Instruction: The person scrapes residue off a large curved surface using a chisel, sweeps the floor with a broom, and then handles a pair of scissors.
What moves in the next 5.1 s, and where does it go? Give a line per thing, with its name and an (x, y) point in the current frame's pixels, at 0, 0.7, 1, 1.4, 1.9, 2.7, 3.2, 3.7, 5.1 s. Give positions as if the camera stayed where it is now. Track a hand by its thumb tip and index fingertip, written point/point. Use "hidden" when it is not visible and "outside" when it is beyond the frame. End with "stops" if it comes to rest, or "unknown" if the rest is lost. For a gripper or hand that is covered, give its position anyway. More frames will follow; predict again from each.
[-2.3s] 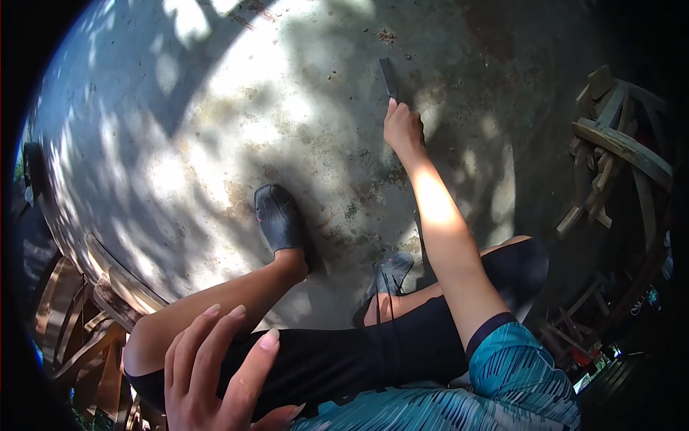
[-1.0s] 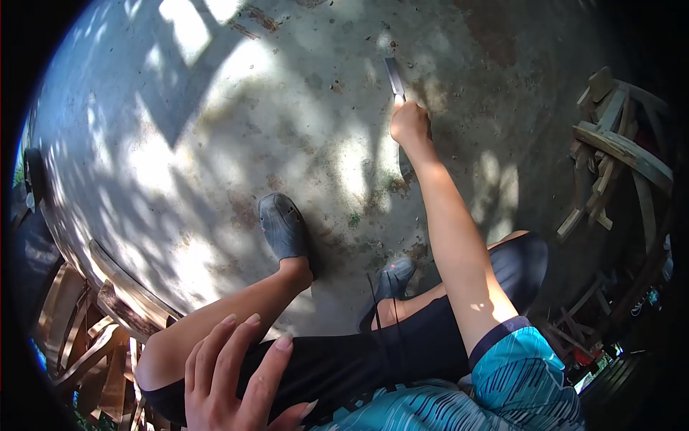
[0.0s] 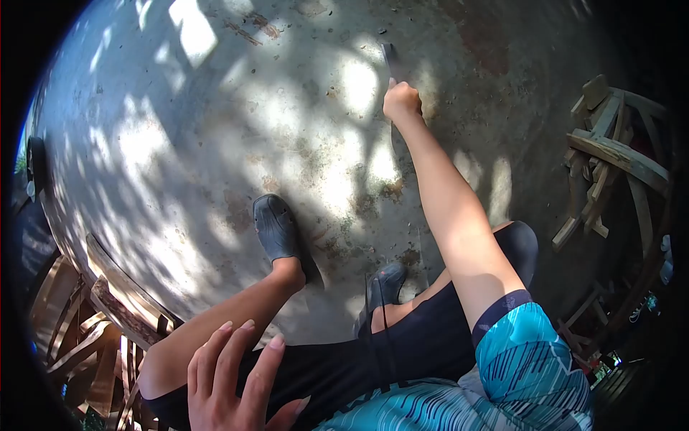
chisel with a blue handle: (394, 72) (412, 121) (410, 95) (339, 94) (288, 50) (333, 38) (334, 26) (358, 71) (422, 308)
left hand: (288, 397)/(273, 339) (303, 410)/(293, 361) (307, 416)/(296, 368) (290, 425)/(271, 379) (267, 414)/(242, 364) unknown
right hand: (392, 81)/(396, 96) (408, 129)/(410, 139) (407, 105)/(411, 114) (343, 107)/(350, 89) (302, 81)/(296, 48) (338, 66)/(340, 34) (336, 53)/(339, 30) (351, 97)/(359, 75) (421, 327)/(431, 320)

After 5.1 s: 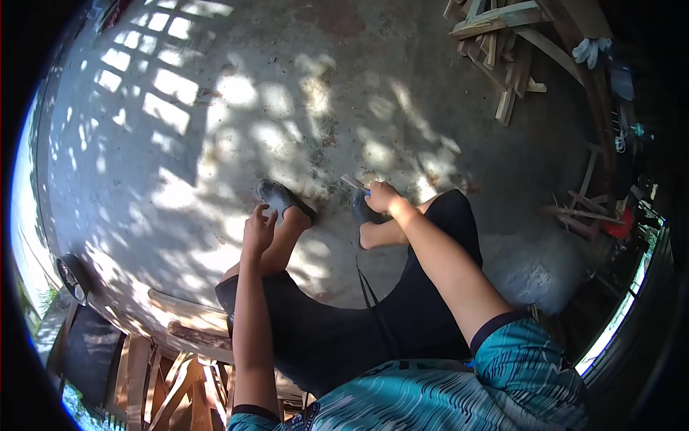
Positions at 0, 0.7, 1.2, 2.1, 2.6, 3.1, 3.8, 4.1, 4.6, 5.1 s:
chisel with a blue handle: (361, 187) (474, 359) (426, 399) (484, 366) (541, 333) (549, 304) (583, 285) (597, 265) (614, 239) (620, 222)
left hand: (276, 212)/(268, 206) (328, 362)/(320, 352) (329, 401)/(320, 395) (434, 368)/(424, 366) (603, 270)/(596, 260) (516, 347)/(504, 345) (603, 261)/(601, 256) (613, 267)/(608, 264) (618, 247)/(614, 248) (623, 230)/(621, 230)
right hand: (365, 198)/(374, 194) (466, 374)/(467, 371) (426, 400)/(424, 401) (485, 370)/(481, 371) (545, 340)/(539, 340) (554, 310)/(550, 313) (588, 292)/(584, 290) (603, 272)/(599, 268) (620, 257)/(618, 252) (586, 275)/(584, 274)

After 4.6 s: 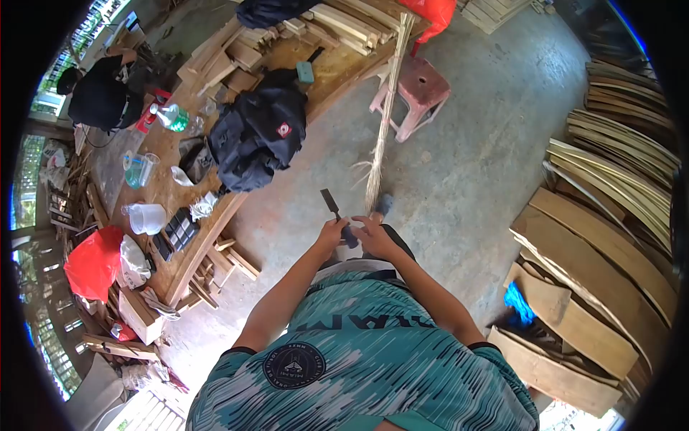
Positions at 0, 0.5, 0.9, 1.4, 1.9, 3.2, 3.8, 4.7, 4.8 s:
chisel with a blue handle: (337, 215) (336, 135) (319, 75) (306, 48) (306, 48) (306, 48) (306, 48) hidden hidden
straw broom: (388, 106) (388, 106) (388, 106) (388, 106) (383, 107) (423, 203) (398, 228) (376, 335) (379, 337)
left hand: (346, 217)/(350, 223) (347, 131)/(347, 137) (328, 73)/(319, 78) (309, 50)/(298, 52) (434, 224)/(433, 229) (482, 221)/(473, 227) (444, 271)/(445, 266) (416, 369)/(407, 371) (415, 378)/(406, 379)
right hand: (355, 231)/(357, 217) (467, 172)/(466, 172) (474, 192)/(474, 195) (462, 75)/(466, 73) (404, 29)/(398, 22) (537, 257)/(538, 233) (402, 158)/(406, 156) (371, 261)/(372, 257) (380, 287)/(380, 283)

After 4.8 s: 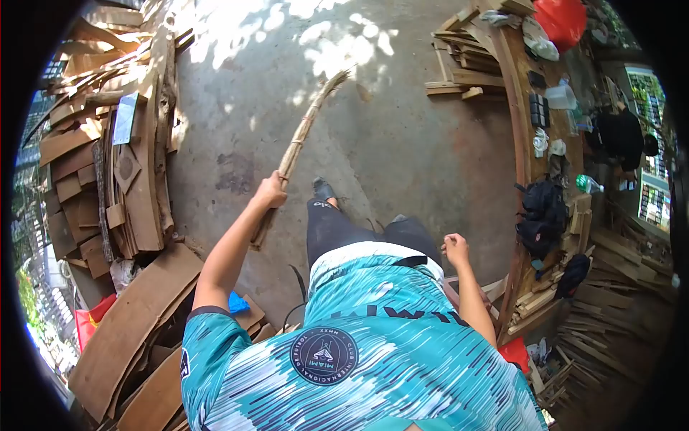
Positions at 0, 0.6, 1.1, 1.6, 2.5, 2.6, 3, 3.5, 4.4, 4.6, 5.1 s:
straw broom: (293, 151) (299, 175) (260, 116) (235, 139) (231, 115) (224, 106) (246, 44) (224, 80) (230, 48) (229, 39) outside
left hand: (282, 194)/(281, 179) (267, 197)/(270, 182) (195, 134)/(204, 110) (157, 147)/(166, 139) (154, 90)/(157, 91) (156, 78)/(157, 80) (182, 27)/(187, 25) (165, 21)/(168, 23) outside outside outside
right hand: (445, 236)/(444, 237) (277, 172)/(294, 173) (227, 105)/(254, 108) (191, 131)/(215, 135) (192, 94)/(191, 98) (191, 80)/(191, 86) (216, 18)/(222, 24) (202, 36)/(200, 43) (212, 1)/(207, 3) outside/(212, 5) outside

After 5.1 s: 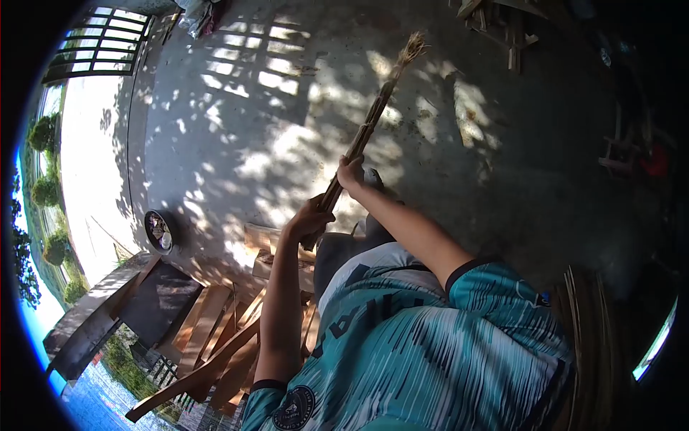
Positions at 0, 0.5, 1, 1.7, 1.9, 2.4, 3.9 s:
straw broom: (360, 142) (353, 164) (318, 94) (298, 42) (345, 48) (312, 14) outside
left hand: (335, 216)/(333, 205) (322, 186)/(317, 189) (262, 140)/(271, 127) (246, 76)/(256, 70) (279, 76)/(288, 70) (293, 36)/(290, 39) (213, 17)/(218, 10)
right hand: (341, 155)/(358, 156) (333, 166)/(344, 174) (296, 113)/(311, 123) (277, 54)/(294, 64) (314, 63)/(325, 72) (297, 27)/(310, 35) (238, 11)/(246, 20)

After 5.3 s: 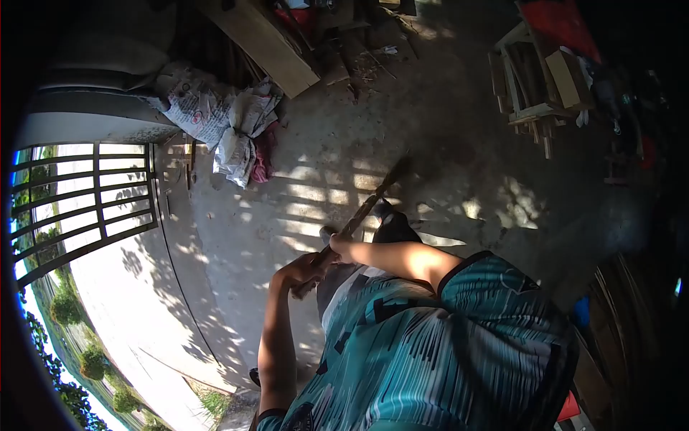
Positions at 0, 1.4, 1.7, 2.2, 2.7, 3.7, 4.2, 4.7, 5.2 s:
straw broom: (351, 227) (322, 116) (348, 99) (323, 128) (305, 46) (457, 137) (518, 224) (545, 262) (586, 247)
left hand: (325, 275)/(329, 261) (298, 177)/(300, 153) (291, 154)/(295, 121) (284, 143)/(290, 140) (257, 97)/(265, 76) (453, 147)/(445, 155) (511, 154)/(499, 149) (576, 165)/(571, 164) (598, 190)/(596, 189)
right hand: (331, 232)/(330, 241) (305, 125)/(312, 134) (321, 111)/(327, 117) (305, 128)/(303, 136) (290, 60)/(297, 69) (436, 130)/(432, 132) (514, 233)/(509, 228) (539, 262)/(536, 265) (578, 252)/(577, 253)

